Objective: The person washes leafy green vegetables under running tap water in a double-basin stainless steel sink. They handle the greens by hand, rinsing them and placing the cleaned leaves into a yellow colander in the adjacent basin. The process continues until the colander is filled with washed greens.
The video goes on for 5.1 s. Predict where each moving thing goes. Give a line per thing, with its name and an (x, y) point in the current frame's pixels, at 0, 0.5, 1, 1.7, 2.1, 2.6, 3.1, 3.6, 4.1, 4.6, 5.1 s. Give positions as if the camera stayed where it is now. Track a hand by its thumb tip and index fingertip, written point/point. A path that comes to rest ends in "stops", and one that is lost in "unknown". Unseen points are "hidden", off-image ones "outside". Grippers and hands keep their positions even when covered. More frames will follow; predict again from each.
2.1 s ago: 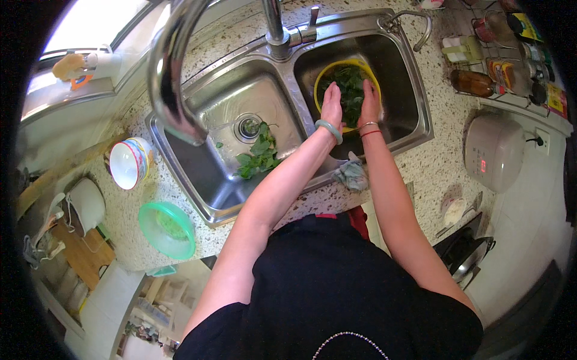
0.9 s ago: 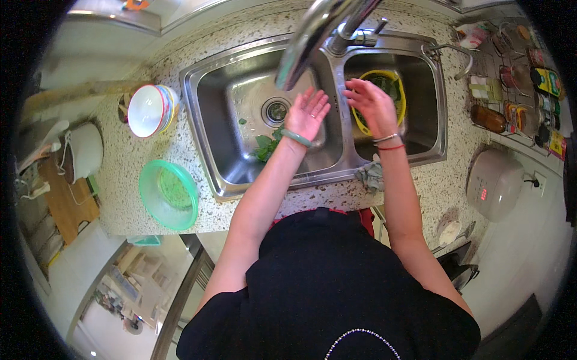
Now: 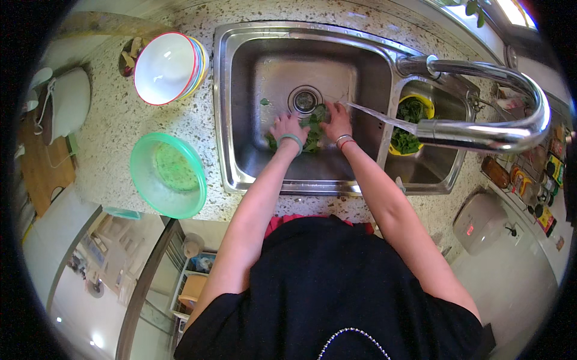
small bunch of leafy greens: (308, 131) (303, 141) (329, 100) (342, 108) (334, 110) (341, 113) (339, 113) (345, 113) stops
left hand: (306, 131)/(294, 110) (297, 127)/(289, 125) (321, 85)/(325, 80) (339, 83)/(340, 77) (330, 90)/(336, 88) (329, 98)/(332, 87) (321, 91)/(329, 85) (327, 81)/(337, 84) (338, 91)/(342, 86) (346, 105)/(344, 85) (333, 88)/(330, 88)
right hand: (322, 123)/(326, 103) (301, 144)/(305, 132) (337, 96)/(335, 86) (357, 90)/(350, 90) (357, 94)/(347, 90) (358, 98)/(353, 94) (356, 99)/(350, 96) (365, 94)/(360, 94) (359, 96)/(350, 99) (355, 98)/(347, 98) (357, 98)/(349, 94)

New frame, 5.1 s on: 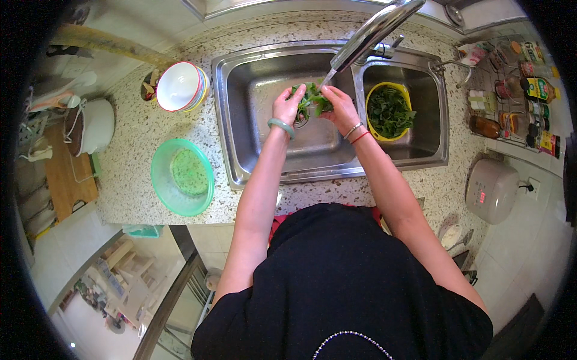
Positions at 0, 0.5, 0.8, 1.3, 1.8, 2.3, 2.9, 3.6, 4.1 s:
left hand: (304, 87)/(304, 90) (295, 85)/(305, 90) (292, 79)/(310, 82) (309, 89)/(308, 83) (308, 85)/(310, 84) (306, 88)/(308, 85) (302, 89)/(303, 89) (301, 92)/(304, 90) (312, 92)/(310, 87)
right hand: (323, 89)/(318, 89) (330, 87)/(330, 85) (314, 94)/(319, 89) (327, 87)/(322, 89) (327, 86)/(321, 89) (322, 91)/(319, 87) (323, 93)/(317, 94) (327, 92)/(324, 90) (324, 91)/(315, 83)

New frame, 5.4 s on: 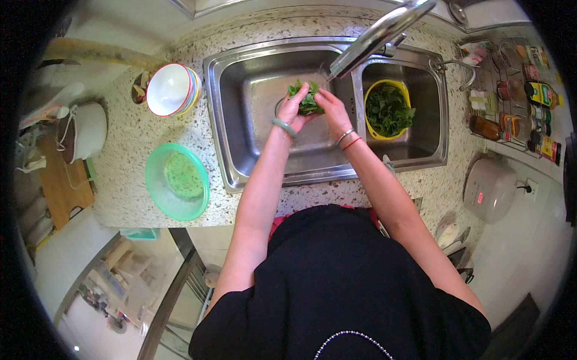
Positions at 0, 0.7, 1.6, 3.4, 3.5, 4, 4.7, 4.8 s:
yellow plastic colander: (388, 110) (388, 110) (388, 110) (377, 115) (375, 115) (395, 105) (314, 106) (307, 104)
small bunch of leafy greens: (307, 99) (298, 113) (316, 106) hidden hidden hidden hidden hidden
large pile of leafy greens: (389, 111) (389, 111) (389, 111) (383, 113) (382, 113) (401, 106) (322, 106) (315, 104)
left hand: (304, 85)/(310, 87) (301, 112)/(296, 112) (317, 95)/(321, 94) (381, 118)/(375, 96) (381, 118)/(374, 96) (402, 120)/(396, 88) (334, 133)/(337, 104) (320, 129)/(319, 98)
right hand: (318, 94)/(313, 90) (302, 113)/(301, 102) (335, 96)/(330, 88) (390, 128)/(391, 123) (390, 129)/(390, 123) (407, 129)/(407, 121) (345, 122)/(344, 117) (338, 119)/(336, 114)

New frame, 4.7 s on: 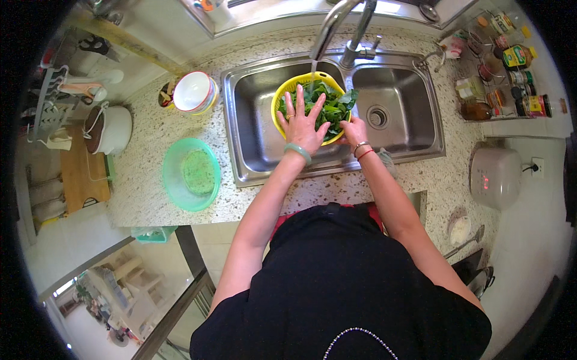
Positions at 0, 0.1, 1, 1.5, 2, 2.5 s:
large pile of leafy greens: (317, 106) (311, 104) (306, 112) (306, 111) (300, 111) (305, 115)
left hand: (328, 125)/(326, 97) (315, 122)/(310, 93) (277, 103)/(269, 86) (277, 122)/(273, 109) (282, 128)/(276, 111) (283, 133)/(276, 115)
right hand: (341, 123)/(340, 119) (334, 120)/(333, 117) (332, 119)/(330, 115) (334, 111)/(337, 101) (305, 104)/(307, 99) (315, 97)/(318, 96)

